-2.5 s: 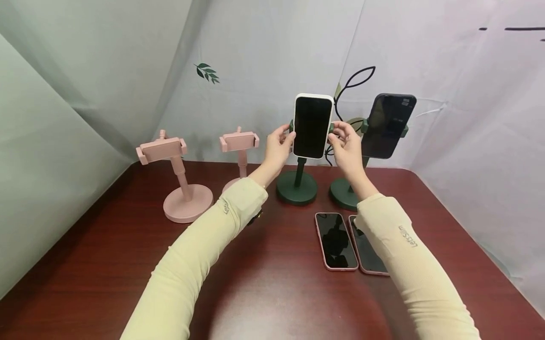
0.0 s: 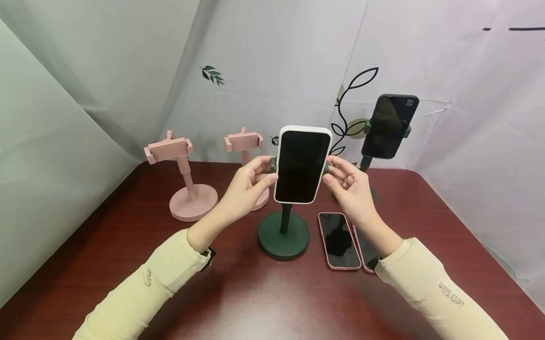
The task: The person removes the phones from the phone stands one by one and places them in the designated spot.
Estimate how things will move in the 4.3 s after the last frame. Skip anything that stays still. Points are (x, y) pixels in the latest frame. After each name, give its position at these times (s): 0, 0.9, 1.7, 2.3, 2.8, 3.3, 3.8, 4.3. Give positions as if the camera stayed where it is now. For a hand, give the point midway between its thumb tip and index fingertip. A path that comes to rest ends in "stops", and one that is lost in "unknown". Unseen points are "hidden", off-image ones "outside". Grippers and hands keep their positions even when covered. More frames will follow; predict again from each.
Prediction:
phone in white case: (301, 165) (296, 165) (300, 165) (299, 169) (298, 171) (298, 171) (298, 172) (295, 176)
left hand: (275, 167) (274, 171) (264, 171) stops
right hand: (321, 168) (271, 132) (276, 131) (278, 136) (283, 142) (281, 143) (281, 144) (278, 149)

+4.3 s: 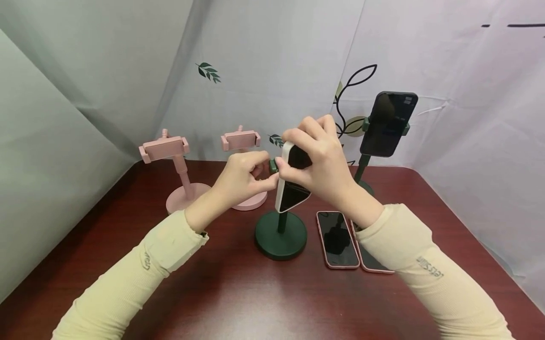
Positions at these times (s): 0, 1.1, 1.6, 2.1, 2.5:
phone in white case: (295, 175) (294, 177) (296, 174) (298, 166) (316, 158)
left hand: (264, 174) (271, 172) (279, 163) (287, 160) (291, 157)
right hand: (277, 148) (276, 147) (285, 140) (296, 127) (326, 111)

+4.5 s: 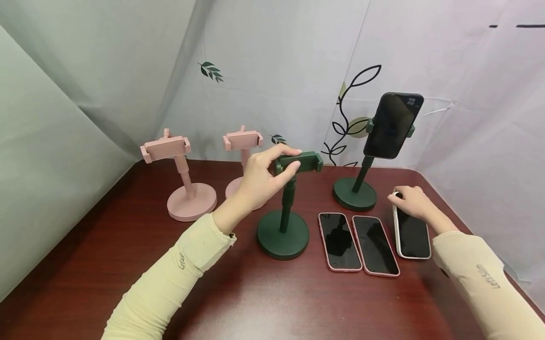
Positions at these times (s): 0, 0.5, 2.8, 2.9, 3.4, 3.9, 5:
phone in white case: (411, 228) (411, 231) (413, 248) stops
dark green phone stand: (287, 203) (287, 203) (287, 203) (287, 203) (288, 205) (289, 207) (306, 165)
left hand: (296, 159) (297, 160) (287, 168) (286, 175) (290, 196) (291, 196) (306, 153)

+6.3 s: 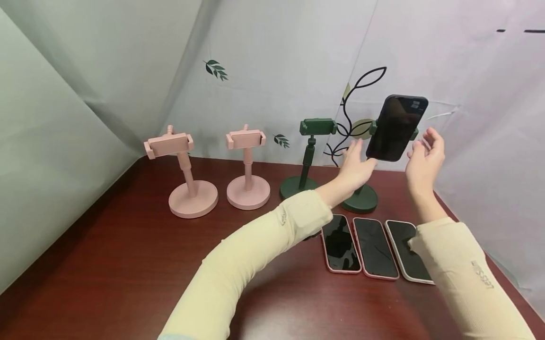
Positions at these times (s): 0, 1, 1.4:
phone in black case: (396, 127) (399, 118) (384, 105)
dark green phone stand: (367, 173) (370, 164) (350, 167)
left hand: (366, 147) (369, 132) (346, 130)
right hand: (423, 133) (415, 117) (405, 108)

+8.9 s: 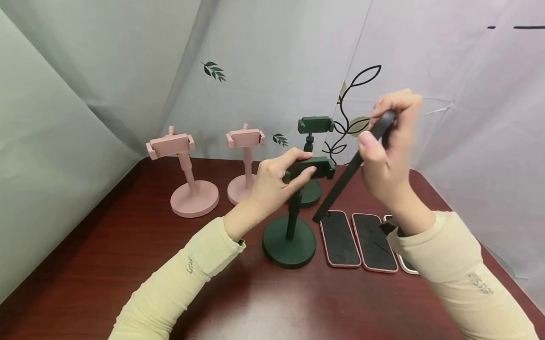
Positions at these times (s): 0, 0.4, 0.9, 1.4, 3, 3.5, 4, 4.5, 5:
phone in black case: (355, 166) (397, 162) (405, 180) (433, 211) (443, 246) stops
left hand: (311, 163) (311, 163) (312, 165) (312, 165) (309, 165) (310, 165) (309, 165) (297, 188) (296, 203)
right hand: (366, 120) (402, 123) (401, 151) (418, 184) (420, 221) unknown

